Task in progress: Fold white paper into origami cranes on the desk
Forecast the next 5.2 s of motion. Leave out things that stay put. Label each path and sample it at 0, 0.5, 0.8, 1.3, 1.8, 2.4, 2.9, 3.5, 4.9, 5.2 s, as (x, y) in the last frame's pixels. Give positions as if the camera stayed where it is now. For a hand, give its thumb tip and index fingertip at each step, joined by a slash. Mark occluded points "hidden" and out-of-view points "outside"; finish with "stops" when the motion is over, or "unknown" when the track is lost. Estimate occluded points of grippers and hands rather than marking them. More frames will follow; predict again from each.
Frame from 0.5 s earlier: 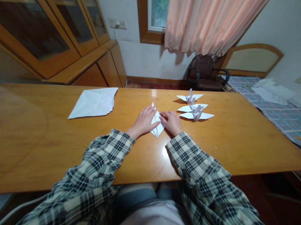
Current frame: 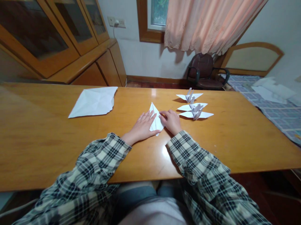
partly folded white origami paper: (156, 120) (156, 120) (156, 119) (155, 119) (155, 119) (149, 109) (153, 112) (156, 111) (155, 118) (155, 117)
left hand: (160, 131)/(156, 114) (160, 131)/(157, 115) (160, 131)/(156, 115) (159, 128)/(154, 119) (159, 125)/(154, 121) (147, 110)/(149, 112) (153, 114)/(155, 111) (154, 115)/(153, 110) (153, 113)/(151, 116) (152, 112)/(150, 118)
right hand: (160, 116)/(160, 113) (161, 116)/(160, 114) (161, 114)/(159, 112) (159, 116)/(160, 115) (158, 115)/(158, 116) (171, 107)/(168, 101) (160, 111)/(160, 111) (162, 110)/(162, 111) (159, 112)/(160, 116) (160, 111)/(161, 116)

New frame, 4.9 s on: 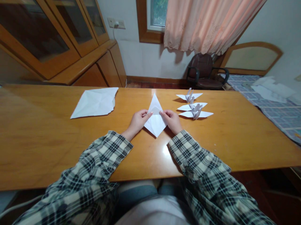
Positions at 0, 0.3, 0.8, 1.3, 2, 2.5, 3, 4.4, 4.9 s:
partly folded white origami paper: (155, 117) (155, 117) (155, 117) (152, 114) (149, 113) (151, 114) (157, 117) stops
left hand: (154, 113)/(152, 116) (153, 112)/(151, 118) (152, 111)/(149, 118) (146, 109)/(146, 112) (145, 107)/(145, 110) (148, 112)/(144, 103) (156, 123)/(158, 115) (156, 126)/(157, 118) (155, 125)/(156, 114)
right hand: (160, 111)/(160, 116) (160, 111)/(161, 116) (160, 111)/(161, 116) (166, 110)/(162, 108) (161, 117)/(157, 113) (163, 115)/(159, 113) (166, 113)/(161, 118) (160, 116)/(159, 113) (159, 118)/(158, 115)

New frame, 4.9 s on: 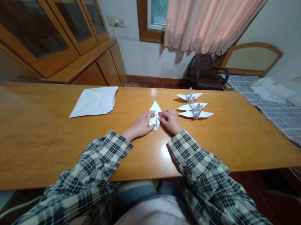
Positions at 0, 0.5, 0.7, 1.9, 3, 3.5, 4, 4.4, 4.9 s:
left hand: (155, 125)/(155, 114) (157, 126)/(157, 117) (157, 127)/(157, 116) (143, 120)/(153, 118) (149, 118)/(152, 118) (152, 116)/(151, 116) stops

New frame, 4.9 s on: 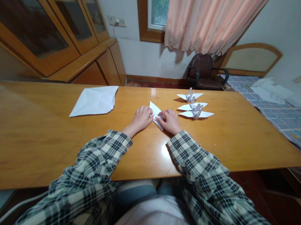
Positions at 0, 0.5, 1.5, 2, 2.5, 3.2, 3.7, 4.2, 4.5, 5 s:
left hand: (153, 116)/(152, 116) (152, 116)/(152, 116) (154, 119)/(156, 118) (157, 123)/(156, 118) (161, 129)/(156, 117) (161, 131)/(158, 114) (160, 130)/(158, 115) (157, 124)/(156, 120) (158, 124)/(158, 116) (157, 124)/(159, 116)
right hand: (156, 118)/(158, 116) (155, 120)/(158, 116) (155, 122)/(158, 116) (161, 117)/(158, 117) (161, 119)/(158, 116) (162, 117)/(161, 111) (161, 118)/(162, 111) (160, 119)/(161, 111) (160, 118)/(160, 111) (162, 116)/(159, 112)

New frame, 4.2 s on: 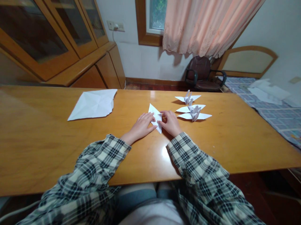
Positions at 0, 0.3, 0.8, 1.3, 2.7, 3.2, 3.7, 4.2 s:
left hand: (156, 126)/(155, 123) (157, 126)/(156, 119) (156, 127)/(158, 118) (155, 126)/(152, 122) (149, 128)/(150, 124) (148, 126)/(149, 123) (149, 123)/(149, 122) (148, 119)/(147, 119)
right hand: (159, 121)/(159, 113) (159, 121)/(159, 113) (161, 118)/(158, 114) (157, 117)/(159, 120) (165, 119)/(161, 118) (163, 119)/(159, 119) stops

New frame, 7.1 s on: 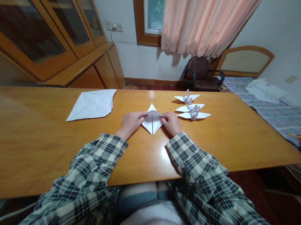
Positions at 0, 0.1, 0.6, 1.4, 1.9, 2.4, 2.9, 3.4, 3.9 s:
left hand: (145, 116)/(147, 114) (145, 116)/(147, 113) (146, 116)/(147, 117) (148, 114)/(146, 117) (149, 114)/(145, 121) (145, 111)/(146, 109) (140, 106)/(147, 107) (144, 112)/(150, 114) (148, 116)/(150, 117)

